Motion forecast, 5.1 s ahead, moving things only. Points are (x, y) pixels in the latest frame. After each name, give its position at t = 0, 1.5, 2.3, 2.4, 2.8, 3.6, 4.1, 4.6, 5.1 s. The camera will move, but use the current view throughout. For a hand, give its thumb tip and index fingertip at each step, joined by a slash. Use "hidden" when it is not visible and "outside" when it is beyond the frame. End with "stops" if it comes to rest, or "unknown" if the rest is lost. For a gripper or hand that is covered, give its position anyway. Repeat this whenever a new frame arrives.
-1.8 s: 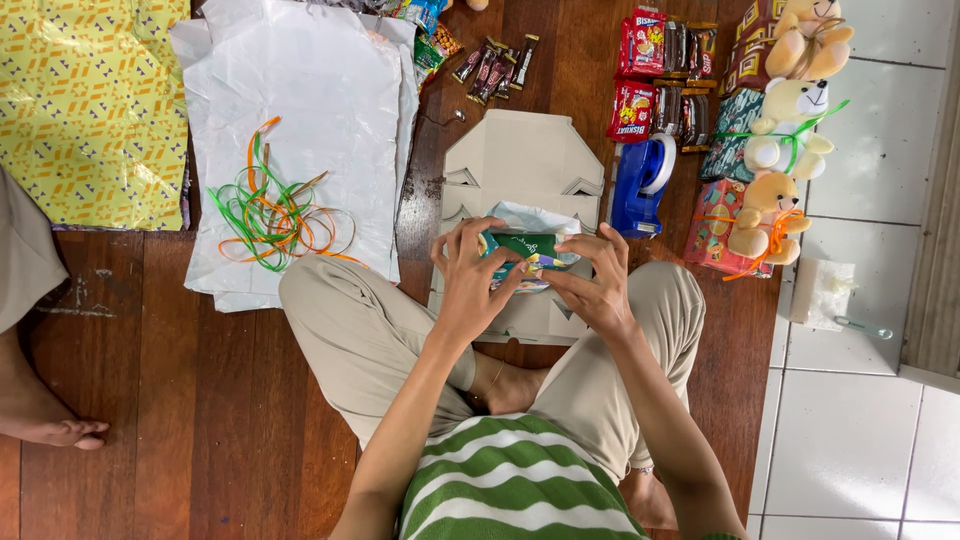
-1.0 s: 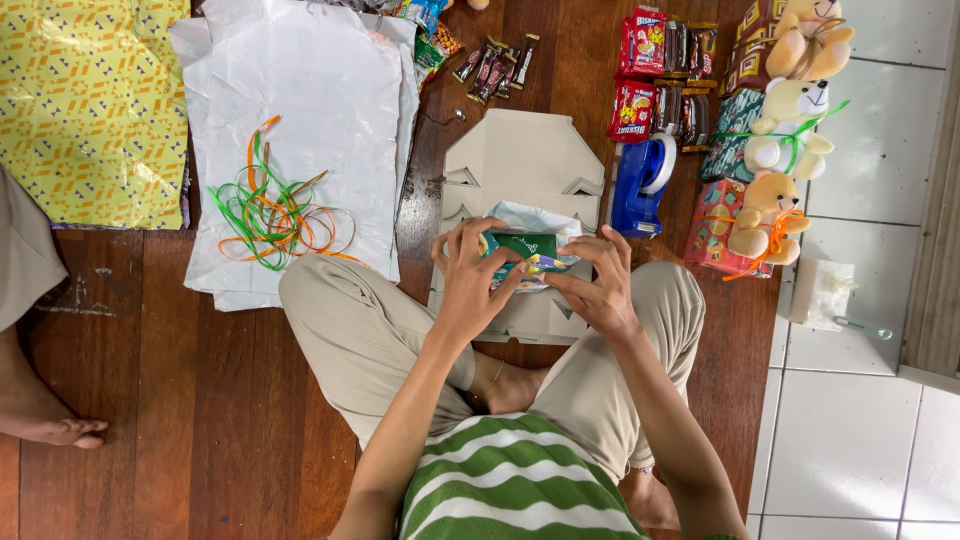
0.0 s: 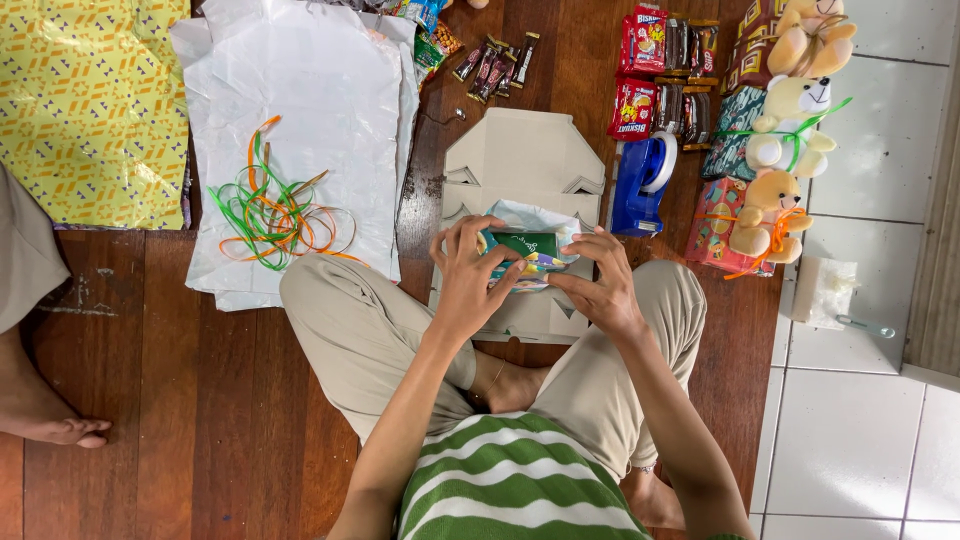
right hand: (551, 273)/(548, 277) (535, 273)/(551, 273) (546, 270)/(556, 250) (546, 269)/(556, 248) (550, 265)/(552, 246) (558, 256)/(551, 247) (551, 260)/(543, 255) (548, 263)/(543, 256) (549, 282)/(550, 259)

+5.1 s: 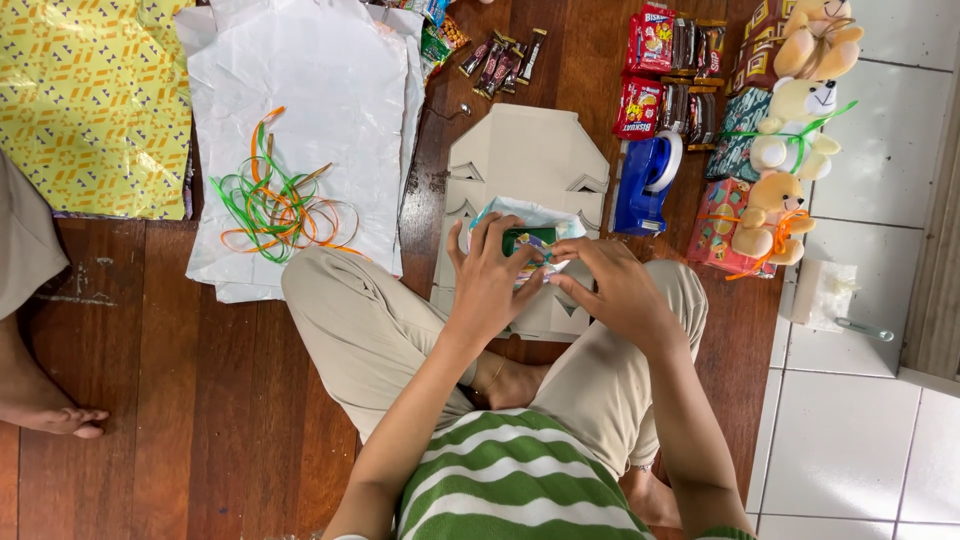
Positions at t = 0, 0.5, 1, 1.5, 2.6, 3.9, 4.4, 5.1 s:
right hand: (555, 278)/(557, 255) (555, 268)/(554, 261) (558, 260)/(556, 256) (553, 251)/(557, 249) (551, 239)/(555, 245) (550, 269)/(552, 264) (547, 269)/(553, 269) (546, 274)/(550, 273)

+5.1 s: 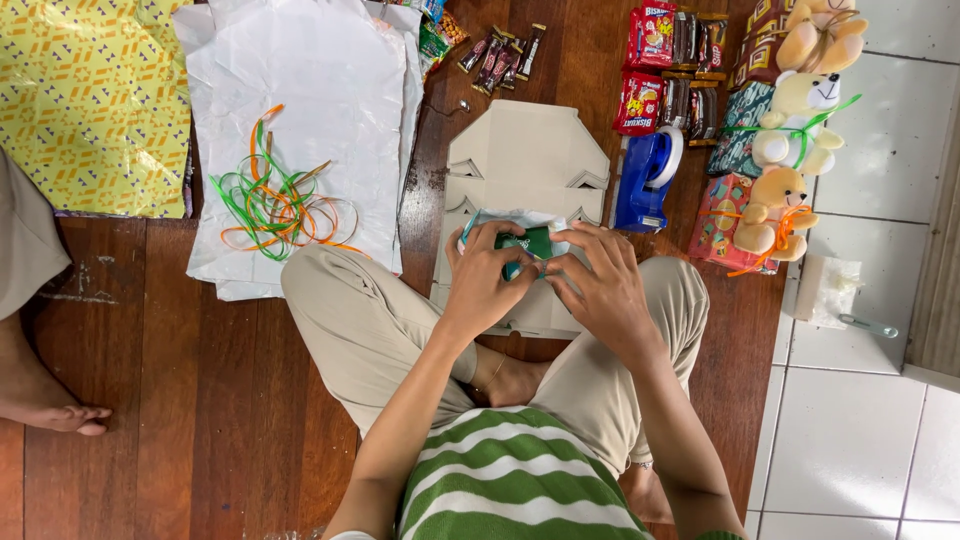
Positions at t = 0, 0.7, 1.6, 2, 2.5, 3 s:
left hand: (542, 266)/(531, 275) (539, 264)/(530, 276) (537, 264)/(530, 275) (534, 265)/(528, 275) (533, 265)/(527, 276) (527, 247)/(521, 261)

